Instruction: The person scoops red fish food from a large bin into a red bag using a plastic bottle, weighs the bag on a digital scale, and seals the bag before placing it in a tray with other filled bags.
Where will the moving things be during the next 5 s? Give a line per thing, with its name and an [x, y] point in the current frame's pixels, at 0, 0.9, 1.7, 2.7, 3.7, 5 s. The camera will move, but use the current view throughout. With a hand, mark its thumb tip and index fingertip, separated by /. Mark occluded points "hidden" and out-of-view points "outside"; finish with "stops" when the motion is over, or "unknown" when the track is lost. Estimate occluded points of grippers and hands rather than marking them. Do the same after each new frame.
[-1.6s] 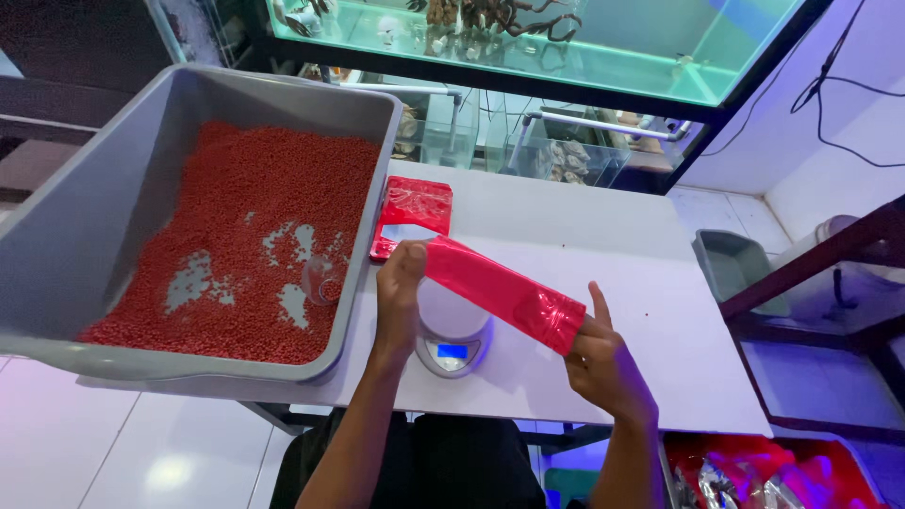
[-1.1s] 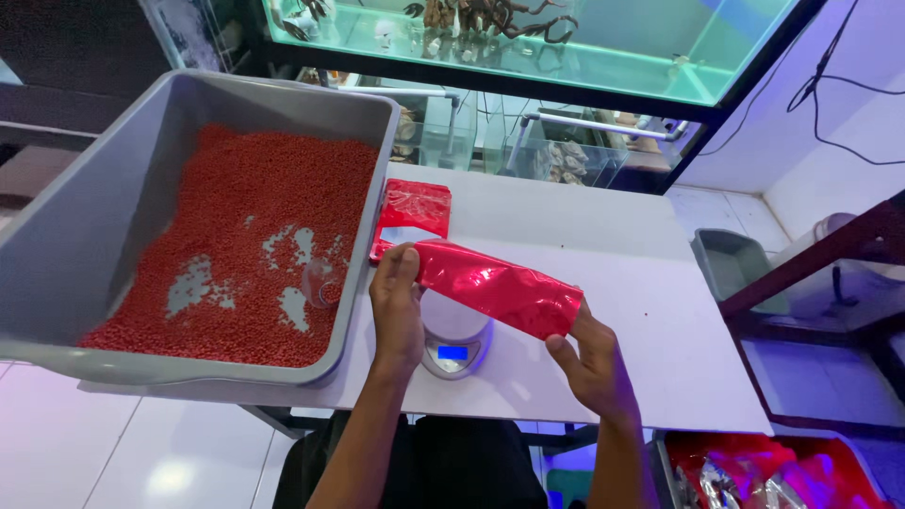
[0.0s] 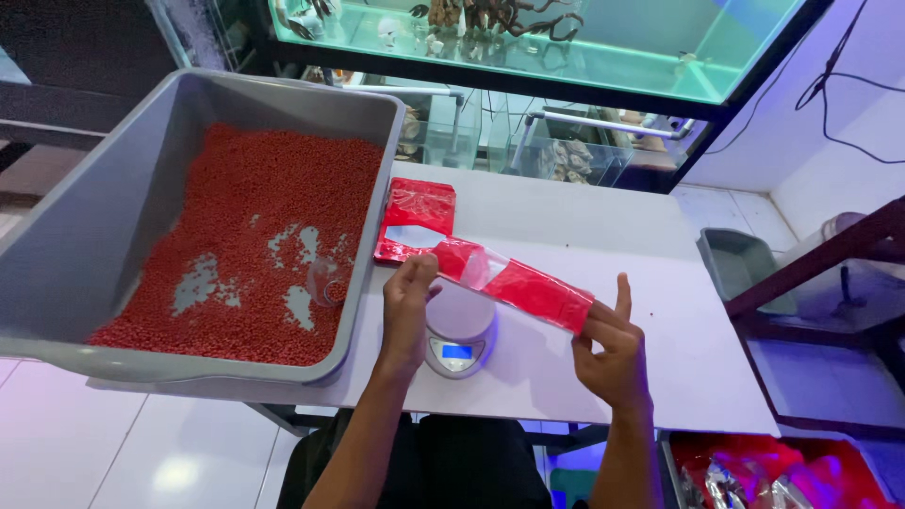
red foil pouch: [509, 284] [530, 275] [380, 253] [172, 237] [113, 226] [106, 229]
clear plastic scoop: [328, 280] [328, 280] [328, 280] [328, 280] [308, 339] [253, 177]
left hand: [430, 255]/[444, 260] [521, 328]/[500, 253] [396, 309]/[398, 194] [212, 270]/[144, 180] [154, 229]/[72, 190] [139, 227]/[65, 194]
right hand: [577, 325]/[563, 335] [562, 330]/[569, 298] [412, 291]/[413, 280] [342, 247]/[321, 253] [326, 337]/[312, 329] [275, 187]/[263, 168]

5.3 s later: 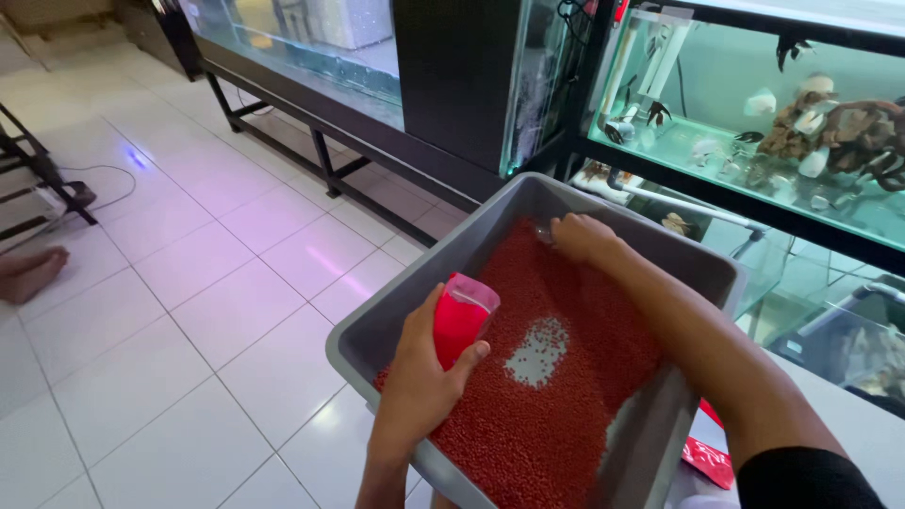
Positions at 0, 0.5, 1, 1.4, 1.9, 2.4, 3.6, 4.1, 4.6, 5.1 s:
red foil pouch: [458, 328] [456, 326] [459, 327] [457, 330] [466, 339] stops
clear plastic scoop: [546, 233] [507, 399] [570, 254] [529, 399] [633, 288] [592, 369] [616, 281] [553, 421] [633, 306] [566, 429]
left hand: [484, 342]/[441, 287] [482, 341]/[440, 284] [487, 342]/[446, 286] [487, 345]/[449, 287] [504, 359]/[456, 297] [506, 358]/[457, 297] [503, 362]/[457, 300] [502, 359]/[455, 300] [505, 365]/[457, 303] [505, 369]/[462, 305]
right hand: [552, 242]/[560, 236] [533, 414]/[523, 391] [581, 263]/[585, 256] [561, 414]/[550, 388] [644, 295]/[646, 292] [615, 369]/[610, 367] [640, 276]/[638, 269] [591, 434]/[583, 415] [642, 317]/[648, 309] [597, 442]/[587, 424]

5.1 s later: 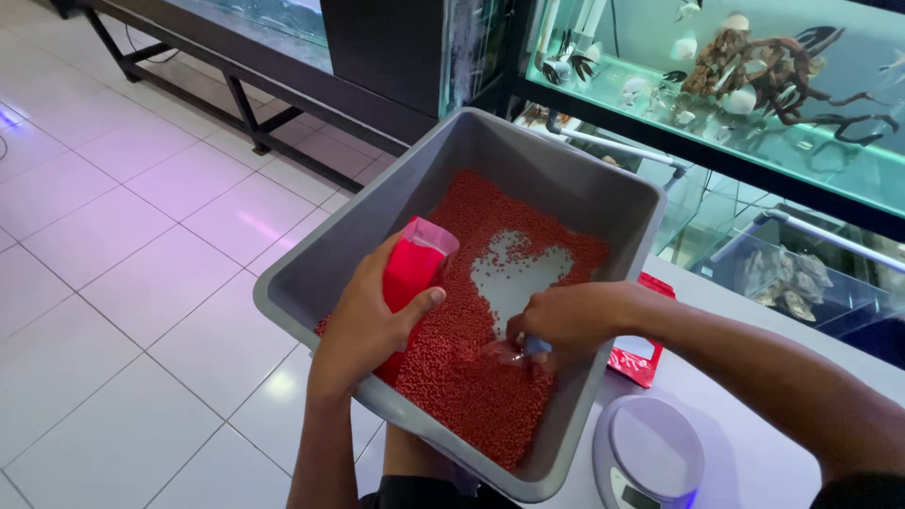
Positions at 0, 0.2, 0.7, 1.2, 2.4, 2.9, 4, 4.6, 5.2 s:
red foil pouch: [410, 276] [427, 282] [445, 302] [447, 304] [439, 295] [437, 296] [445, 310] [441, 304] [441, 303]
clear plastic scoop: [511, 352] [515, 340] [507, 350] [522, 360] [507, 279] [482, 390] [494, 270] [518, 335] [531, 334]
left hand: [447, 296]/[401, 240] [462, 314]/[422, 244] [458, 355]/[454, 259] [468, 362]/[446, 259] [464, 337]/[428, 255] [462, 334]/[430, 258] [467, 354]/[449, 267] [463, 344]/[435, 263] [462, 340]/[435, 262]
right hand: [539, 361]/[529, 346] [542, 338]/[533, 324] [518, 349]/[532, 338] [524, 333]/[550, 338] [524, 280]/[544, 266] [489, 392]/[516, 380] [531, 260]/[532, 244] [510, 318]/[535, 315] [531, 302]/[554, 329]

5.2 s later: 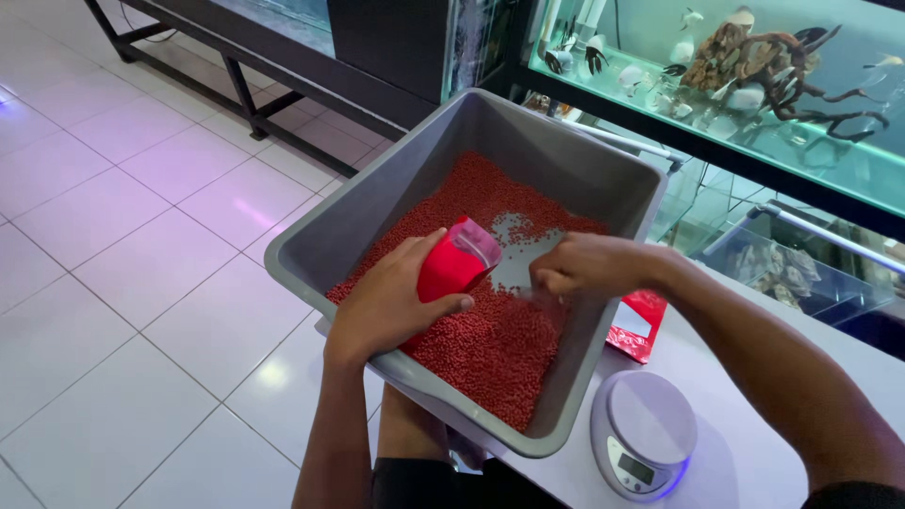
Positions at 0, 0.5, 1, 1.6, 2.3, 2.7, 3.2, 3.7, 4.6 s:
clear plastic scoop: [534, 304] [507, 232] [517, 199] [472, 344] [535, 229] [502, 231] [510, 290] [516, 355] [494, 237]
left hand: [470, 303]/[444, 230] [473, 317]/[453, 236] [466, 307]/[443, 232] [462, 284]/[424, 225] [468, 309]/[447, 233] stops
right hand: [535, 273]/[556, 301] [538, 184]/[545, 210] [538, 183]/[548, 186] [470, 346]/[498, 348] [566, 174]/[565, 216] [547, 216]/[537, 206] [513, 274]/[529, 271] [509, 347]/[536, 345] [534, 218]/[524, 210]

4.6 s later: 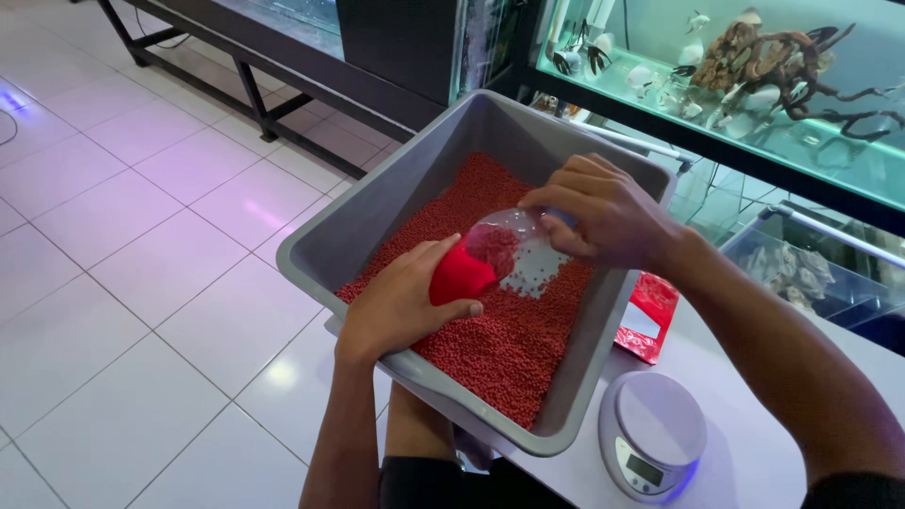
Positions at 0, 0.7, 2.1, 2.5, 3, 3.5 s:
clear plastic scoop: [502, 236] [495, 328] [527, 216] [552, 296] [522, 359] [549, 247]
right hand: [542, 217]/[532, 209] [507, 310]/[527, 312] [562, 202]/[555, 194] [544, 280]/[570, 272] [515, 349]/[546, 348] [576, 201]/[568, 232]

